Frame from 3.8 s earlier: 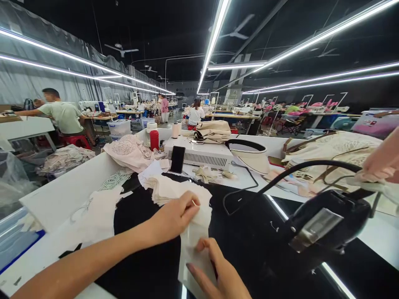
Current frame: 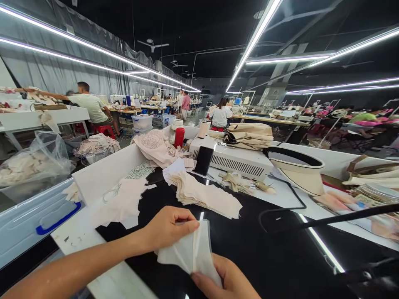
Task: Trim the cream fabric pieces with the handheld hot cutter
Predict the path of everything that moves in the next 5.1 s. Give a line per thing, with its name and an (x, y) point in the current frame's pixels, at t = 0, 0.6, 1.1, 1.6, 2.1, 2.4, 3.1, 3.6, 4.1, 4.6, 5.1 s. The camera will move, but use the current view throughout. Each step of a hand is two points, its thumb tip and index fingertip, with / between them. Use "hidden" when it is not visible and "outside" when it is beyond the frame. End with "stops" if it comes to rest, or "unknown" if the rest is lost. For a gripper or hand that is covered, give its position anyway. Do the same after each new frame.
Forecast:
cream fabric piece: (190, 251) (207, 255) (206, 257) (208, 256) (206, 254) (206, 253) (204, 250) (204, 250) (203, 249) (202, 249) (200, 250)
black handheld hot cutter: (365, 281) (365, 281) (365, 281) (365, 281) (396, 286) outside outside outside (357, 296) (358, 296) (357, 289)
left hand: (199, 222)/(194, 233) outside/(213, 273) (209, 297)/(216, 278) (209, 292)/(213, 280) outside (220, 294)/outside (225, 292)/(217, 296) (218, 284)/(224, 298) (218, 298)/outside outside outside

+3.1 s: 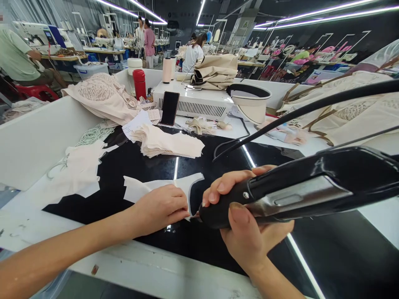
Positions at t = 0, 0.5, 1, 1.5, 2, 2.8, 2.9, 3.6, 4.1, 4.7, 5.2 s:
cream fabric piece: (167, 191) (168, 191) (166, 191) (165, 191) (163, 193) (165, 193) (165, 192) (166, 194) (161, 215) (154, 217) (153, 215)
black handheld hot cutter: (296, 190) (295, 189) (288, 188) (289, 187) (290, 183) (289, 185) (288, 185) (290, 190) (321, 170) (304, 174) (301, 175)
left hand: (189, 211)/(184, 215) (184, 207)/(189, 214) (183, 217)/(187, 218) (183, 219)/(186, 219) (182, 220)/(185, 221) (183, 221)/(187, 221) (182, 220)/(187, 221) (181, 223)/(186, 219) (188, 231)/(194, 229) (194, 217)/(201, 211) (192, 214)/(198, 208)
right hand: (231, 198)/(255, 172) (230, 199)/(255, 171) (228, 199)/(254, 172) (226, 197)/(252, 172) (229, 194)/(254, 170) (225, 194)/(250, 169) (224, 192)/(249, 169) (227, 200)/(253, 173) (263, 169)/(290, 167) (254, 178)/(281, 164) (257, 176)/(280, 167)

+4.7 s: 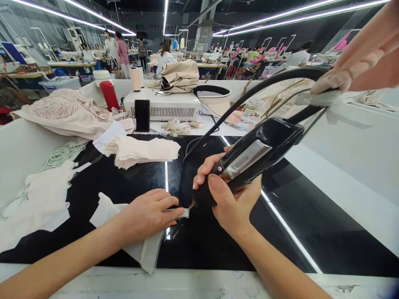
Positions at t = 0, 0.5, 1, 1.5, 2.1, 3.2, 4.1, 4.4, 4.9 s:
black handheld hot cutter: (244, 161) (244, 162) (243, 163) (242, 163) (245, 170) (227, 159) (241, 164) (232, 172) (242, 173)
left hand: (176, 220)/(183, 212) (174, 218)/(179, 210) (176, 218)/(180, 210) (173, 217)/(180, 210) (175, 218)/(181, 211) (163, 218)/(170, 217) stops
right hand: (204, 173)/(227, 156) (206, 171)/(226, 158) (201, 172)/(225, 164) (201, 171)/(224, 164) (202, 176)/(228, 168) (190, 171)/(210, 157) (199, 175)/(219, 156) (191, 187)/(211, 163) (201, 184)/(220, 161)

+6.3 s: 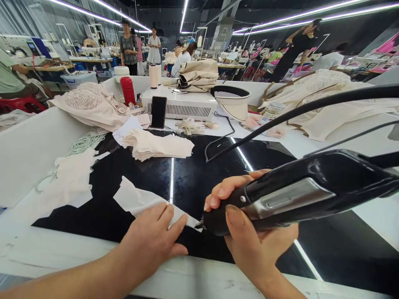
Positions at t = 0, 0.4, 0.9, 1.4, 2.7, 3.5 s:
black handheld hot cutter: (290, 193) (282, 180) (247, 166) (233, 158) (222, 156) (221, 156)
left hand: (185, 248)/(183, 216) (189, 263)/(186, 219) (189, 265)/(186, 221) (189, 265)/(185, 221) (190, 265)/(185, 221) (174, 221)/(175, 215)
right hand: (223, 197)/(244, 185) (222, 189)/(247, 168) (202, 174)/(225, 166) (193, 168)/(215, 158) (185, 165)/(207, 154) (190, 160)/(206, 151)

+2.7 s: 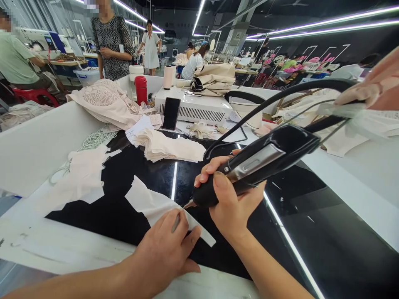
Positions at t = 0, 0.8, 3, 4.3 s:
cream fabric piece: (163, 213) (172, 208) (169, 226) (172, 230)
black handheld hot cutter: (254, 164) (249, 164) (278, 201) (277, 182)
left hand: (198, 272)/(196, 226) (185, 224)/(186, 219) (193, 226)/(189, 223) (181, 231)/(193, 226)
right hand: (212, 170)/(234, 160) (214, 165)/(230, 157) (242, 191)/(269, 175) (231, 183)/(250, 168)

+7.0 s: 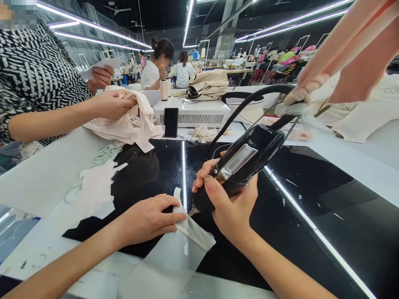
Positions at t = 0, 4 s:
left hand: (175, 224)/(184, 217) (94, 176)/(93, 183)

